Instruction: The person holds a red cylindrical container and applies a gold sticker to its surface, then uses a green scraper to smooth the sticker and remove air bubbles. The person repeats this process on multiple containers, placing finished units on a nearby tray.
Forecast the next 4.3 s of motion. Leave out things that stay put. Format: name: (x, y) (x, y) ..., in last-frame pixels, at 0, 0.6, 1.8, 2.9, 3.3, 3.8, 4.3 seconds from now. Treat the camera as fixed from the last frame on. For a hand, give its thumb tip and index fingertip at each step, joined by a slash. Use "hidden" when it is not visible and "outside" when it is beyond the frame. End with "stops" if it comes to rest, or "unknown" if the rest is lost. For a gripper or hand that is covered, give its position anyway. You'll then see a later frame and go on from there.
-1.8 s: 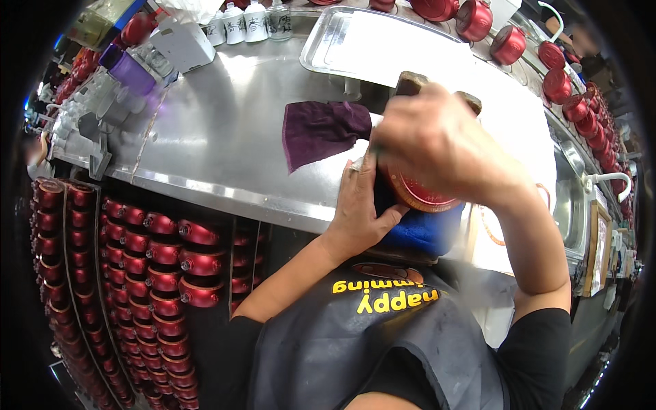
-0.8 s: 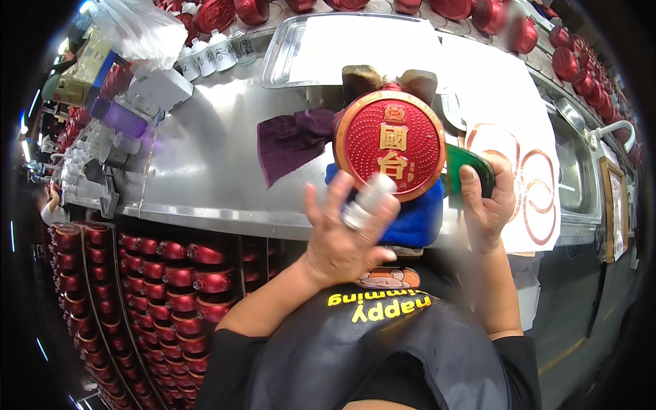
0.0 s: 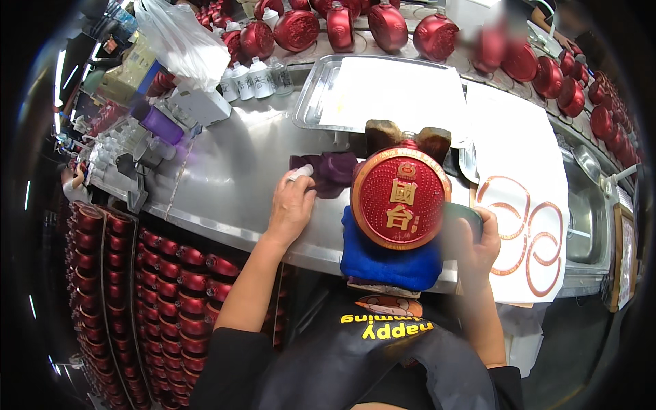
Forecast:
green scraper: (461, 220) (450, 231) (479, 228) (479, 231) stops
purple cloth: (326, 172) (421, 140) (446, 192) (397, 189) (372, 178) (382, 188) (366, 208)
left hand: (314, 192)/(311, 178) (396, 157)/(402, 147) (436, 234)/(438, 225) (389, 212)/(399, 194) (373, 224)/(394, 208) (394, 235)/(408, 217) (378, 258)/(386, 243)
right hand: (458, 220)/(466, 213) (453, 222)/(464, 215) (478, 226)/(480, 223) stops

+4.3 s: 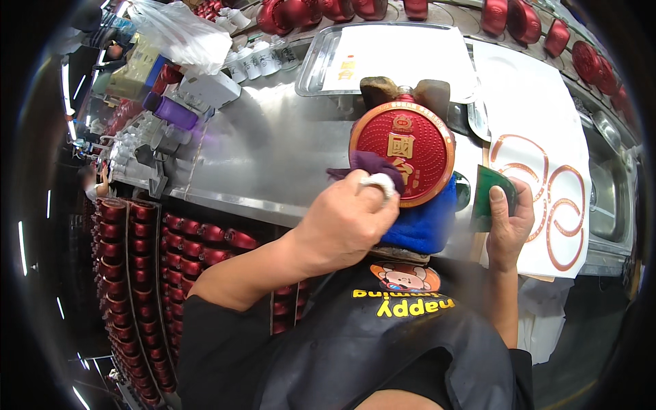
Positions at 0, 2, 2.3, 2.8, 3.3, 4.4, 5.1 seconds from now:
red round bottle with gold lettering and gold ring: (403, 153) (364, 189) (254, 283) (245, 317) (247, 309) hidden hidden
purple cloth: (371, 169) (311, 150) stops
left hand: (381, 217)/(389, 202) (354, 157)/(338, 146) (225, 277)/(218, 264) (233, 314)/(232, 321) (237, 306)/(235, 312) (387, 124)/(390, 107) (384, 137)/(388, 127)
right hand: (493, 189)/(495, 181) (446, 69)/(440, 57) (326, 242)/(315, 225) (398, 157)/(391, 140) unknown

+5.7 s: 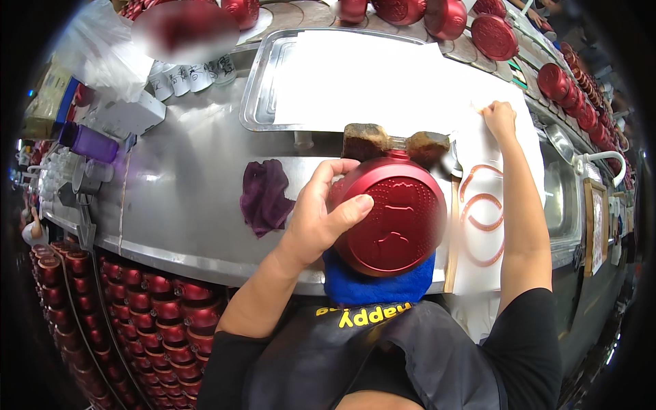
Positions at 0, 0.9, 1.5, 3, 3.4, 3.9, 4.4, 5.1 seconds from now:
gold character sticker: (482, 110) (401, 218) (396, 221) stops
left hand: (368, 198)/(359, 169) (379, 211)/(337, 153) (391, 241)/(334, 171) (389, 241)/(336, 177) (391, 242)/(336, 177) (391, 243)/(336, 177) (382, 180)/(358, 159) (383, 179)/(361, 159)
right hand: (486, 106)/(490, 107) (414, 195)/(425, 189) (407, 187)/(420, 181) (400, 189)/(417, 183) (401, 188)/(417, 180) (400, 189)/(419, 181) (423, 181)/(435, 155) (397, 191)/(423, 162)

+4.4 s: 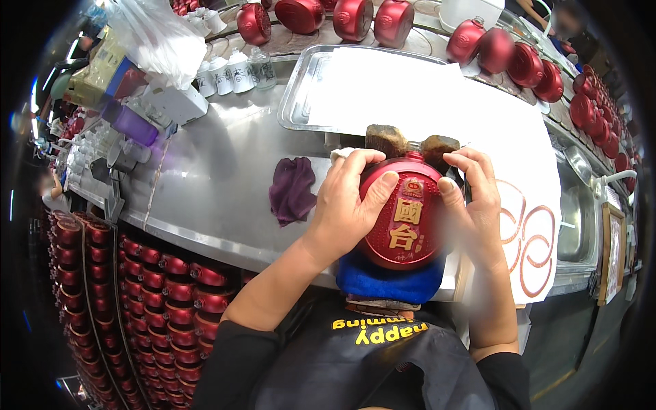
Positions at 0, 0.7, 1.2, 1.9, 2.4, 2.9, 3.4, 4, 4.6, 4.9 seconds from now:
left hand: (398, 177)/(378, 159) (398, 176)/(382, 160) (400, 177)/(382, 159) (393, 198)/(375, 158) (414, 188)/(381, 158) (412, 183)/(381, 158) (414, 180)/(382, 159) (416, 186)/(381, 158) (414, 181)/(381, 158) (408, 186)/(381, 157)
right hand: (436, 181)/(448, 160) (413, 192)/(438, 168) (413, 195)/(438, 168) (418, 243)/(413, 208) (423, 236)/(431, 190) (423, 237)/(431, 191) (425, 238)/(433, 192) (425, 248)/(431, 205) stops

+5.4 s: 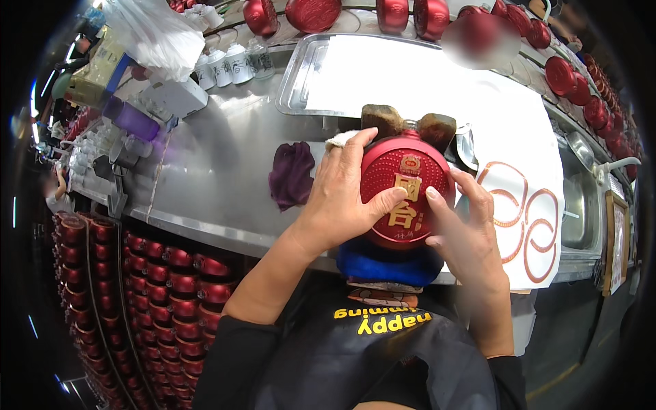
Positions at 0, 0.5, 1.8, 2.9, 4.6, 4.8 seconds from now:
red round bottle: (406, 191) (406, 190) (400, 191) (400, 191) (393, 187) (394, 188)
green scraper: hidden hidden (406, 219) (421, 240) (405, 195) (512, 187)
left hand: (406, 196)/(370, 129) (399, 219)/(369, 137) (366, 262)/(369, 204) (375, 247)/(394, 238) (385, 246)/(338, 181) (380, 247)/(334, 181)
right hand: (425, 237)/(428, 193) (426, 255)/(421, 219) (417, 235)/(412, 224) (430, 248)/(429, 244) (412, 234)/(419, 229) (506, 204)/(504, 185)

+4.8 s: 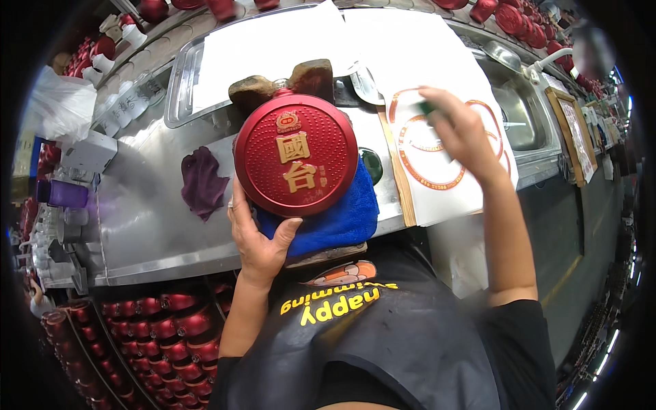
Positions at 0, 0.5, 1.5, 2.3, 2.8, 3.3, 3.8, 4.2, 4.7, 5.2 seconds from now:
copper-gold ring sticker: (420, 119) (420, 119) (420, 78) (346, 173) (278, 165) (250, 158) (244, 141) (254, 141) stops
left hand: (304, 220)/(237, 173) (300, 223)/(236, 176) (303, 228)/(242, 181) (352, 138)/(358, 131) (325, 154)/(323, 156) (267, 127)/(255, 133) (263, 117)/(251, 123) (262, 120)/(252, 129) stops
right hand: (429, 126)/(418, 108) (449, 105)/(438, 91) (415, 50)/(415, 47) (395, 136)/(387, 132) (351, 147)/(351, 134) (326, 116)/(339, 113) (327, 109)/(314, 88) (328, 134)/(305, 103) (345, 132)/(310, 102) (332, 133)/(308, 103)

